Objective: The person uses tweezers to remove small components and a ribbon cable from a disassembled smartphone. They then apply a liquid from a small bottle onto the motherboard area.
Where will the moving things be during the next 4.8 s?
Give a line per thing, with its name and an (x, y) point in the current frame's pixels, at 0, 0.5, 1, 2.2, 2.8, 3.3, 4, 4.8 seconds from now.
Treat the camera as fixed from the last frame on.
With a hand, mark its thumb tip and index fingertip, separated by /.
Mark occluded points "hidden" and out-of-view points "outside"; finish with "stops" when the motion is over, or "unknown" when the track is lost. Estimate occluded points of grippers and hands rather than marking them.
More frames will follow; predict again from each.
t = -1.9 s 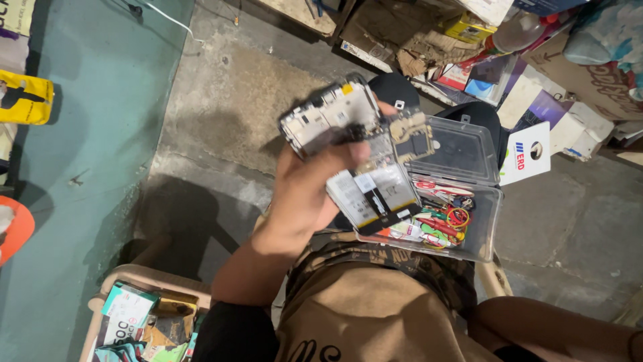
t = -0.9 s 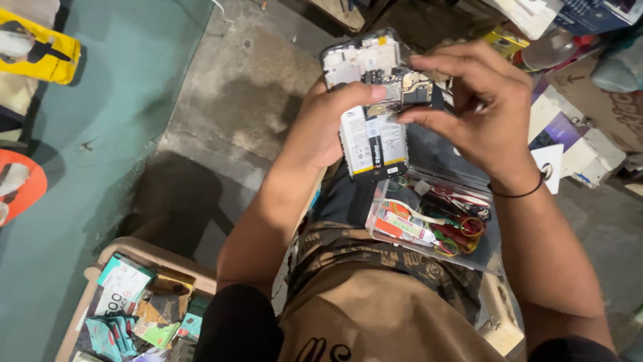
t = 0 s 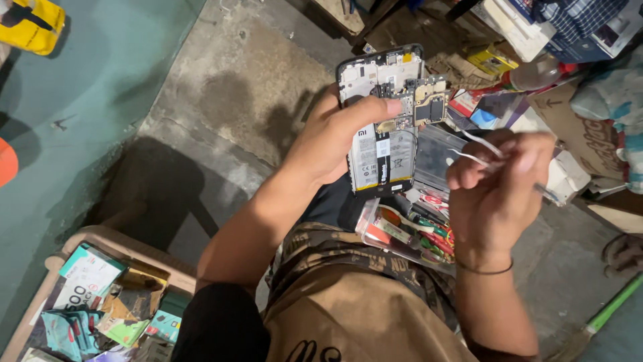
disassembled smartphone with motherboard: (382, 121) (387, 124) (391, 128) (394, 128) (396, 128) (398, 129) (400, 130) (402, 145)
curved metal tweezers: (502, 166) (452, 201) (447, 205) (451, 206) (455, 207) (459, 211) (464, 210) (538, 202)
left hand: (390, 106)/(405, 90) (398, 116)/(410, 93) (404, 122)/(417, 89) (408, 126)/(421, 78) (410, 131)/(425, 89) (413, 133)/(426, 88) (414, 134)/(427, 86) (418, 144)/(433, 93)
right hand: (536, 159)/(506, 164) (437, 183)/(462, 186) (429, 187)/(452, 196) (437, 188)/(461, 196) (441, 193)/(465, 200) (444, 198)/(467, 201) (449, 198)/(474, 201) (603, 226)/(563, 208)

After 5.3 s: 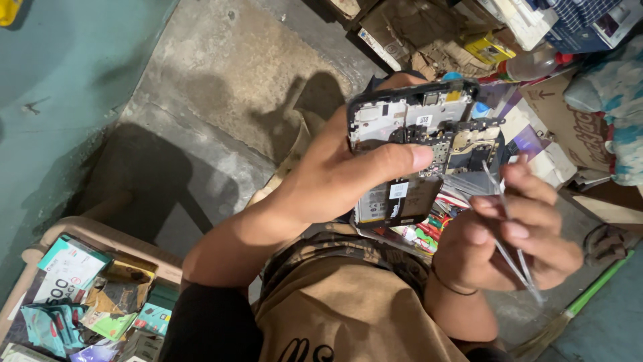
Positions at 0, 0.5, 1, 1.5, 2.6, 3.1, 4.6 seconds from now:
disassembled smartphone with motherboard: (407, 154) (410, 155) (409, 154) (408, 149) (408, 148) (407, 144) (409, 128)
curved metal tweezers: (510, 236) (498, 232) (496, 229) (502, 222) (506, 222) (504, 220) (527, 205)
left hand: (422, 157)/(434, 115) (425, 161)/(438, 121) (424, 160)/(439, 115) (422, 156)/(433, 108) (424, 154)/(436, 106) (423, 154)/(436, 109) (424, 140)/(439, 78)
right hand: (479, 224)/(514, 222) (478, 223)/(509, 222) (476, 218)/(505, 216) (486, 211)/(511, 210) (487, 206)/(512, 209) (485, 203)/(511, 205) (501, 195)/(529, 197)

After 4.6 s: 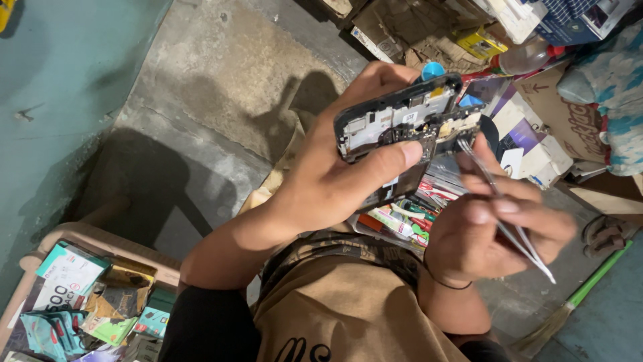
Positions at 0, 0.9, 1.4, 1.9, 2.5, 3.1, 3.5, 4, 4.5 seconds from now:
disassembled smartphone with motherboard: (396, 142) (394, 143) (374, 114) (310, 82) (309, 84) (306, 85) (271, 86) (272, 94) (286, 87)
curved metal tweezers: (505, 211) (476, 230) (484, 201) (398, 123) (379, 126) (387, 126) hidden hidden hidden
left hand: (409, 154)/(423, 96) (411, 144)/(421, 99) (385, 109)/(395, 75) (310, 67)/(318, 45) (311, 72)/(313, 49) (307, 72)/(310, 46) (264, 72)/(281, 48) (258, 70)/(283, 64) (276, 65)/(291, 48)
right hand: (481, 203)/(507, 204) (452, 216)/(478, 217) (457, 183)/(483, 185) (387, 126)/(394, 108) (359, 122)/(358, 101) (372, 119)/(375, 98) (424, 70)/(402, 70) (315, 79)/(322, 79) (362, 200)/(373, 190)

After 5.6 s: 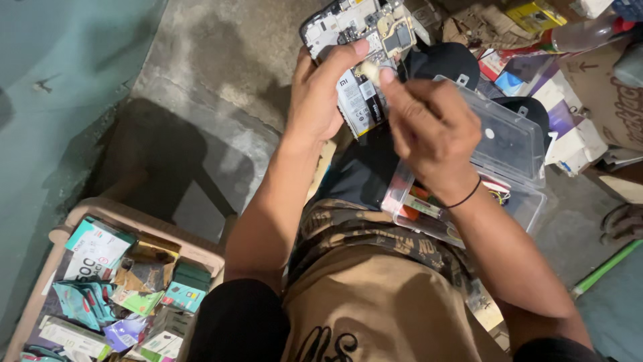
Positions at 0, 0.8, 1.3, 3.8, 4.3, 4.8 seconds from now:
disassembled smartphone with motherboard: (355, 65) (355, 66) (355, 68) (348, 33) (352, 31) (352, 47)
cream toothbrush: (402, 99) (404, 93) (411, 92) hidden hidden outside
left hand: (361, 41)/(365, 21) (359, 50)/(369, 31) (360, 49)/(369, 30) (351, 13)/outside outside (359, 9)/outside

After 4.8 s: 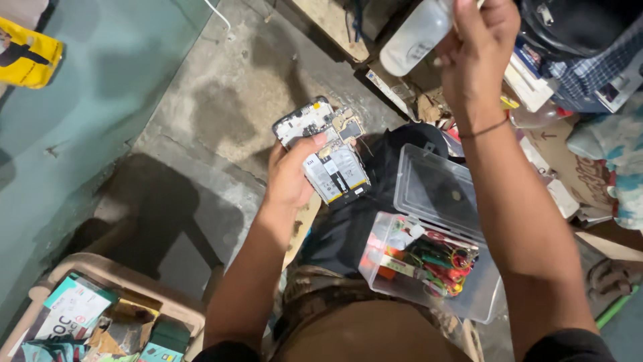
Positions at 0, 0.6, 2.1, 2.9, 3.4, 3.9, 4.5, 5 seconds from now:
disassembled smartphone with motherboard: (321, 153) (332, 173) (326, 187) (323, 187) (322, 183) (323, 185) (329, 184) (337, 183)
cream toothbrush: (480, 5) (484, 137) (417, 156) (399, 172) (395, 176) (374, 178) (390, 184) (423, 183)
small translucent squeeze bottle: (416, 37) (395, 151) (335, 167) (328, 179) (320, 184) (321, 186) (345, 181) (354, 164)
thin clear needle cap: hidden (485, 109) (397, 135) (377, 126) (378, 130) (387, 151) (373, 180) (366, 195)
left hand: (326, 127)/(334, 100) (335, 148)/(346, 124) (304, 138)/(366, 120) (319, 164)/(367, 131) (319, 157)/(361, 130) (324, 158)/(369, 132) (334, 163)/(364, 134) (348, 160)/(365, 137)
right hand: outside (442, 132)/(445, 116) (361, 157)/(362, 142) (353, 147)/(368, 123) (344, 129)/(364, 111) (337, 143)/(374, 117) (356, 180)/(375, 155) (346, 192)/(363, 172)

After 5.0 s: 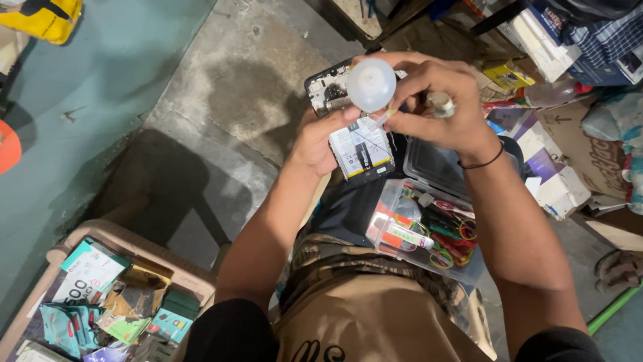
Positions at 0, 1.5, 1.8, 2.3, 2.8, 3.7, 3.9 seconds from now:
cream toothbrush: (440, 103) (421, 131) (496, 102) (432, 99) (424, 100) (474, 95) (453, 97)
small translucent squeeze bottle: (372, 85) (400, 83) (426, 70) (371, 83) stops
thin clear needle cap: (383, 119) hidden (426, 110) (383, 115) (379, 116) (436, 58) (411, 61)
left hand: (364, 94)/(381, 73) (335, 84)/(375, 72) (336, 79)/(376, 61) (346, 80)/(391, 76) (340, 81)/(380, 71) (347, 78)/(392, 73) (348, 76)/(393, 73)
right hand: (363, 116)/(380, 93) (435, 101)/(430, 108) (424, 101)/(444, 81) (349, 99)/(383, 81) (348, 109)/(377, 81) (405, 76)/(411, 52) (389, 78)/(393, 59)

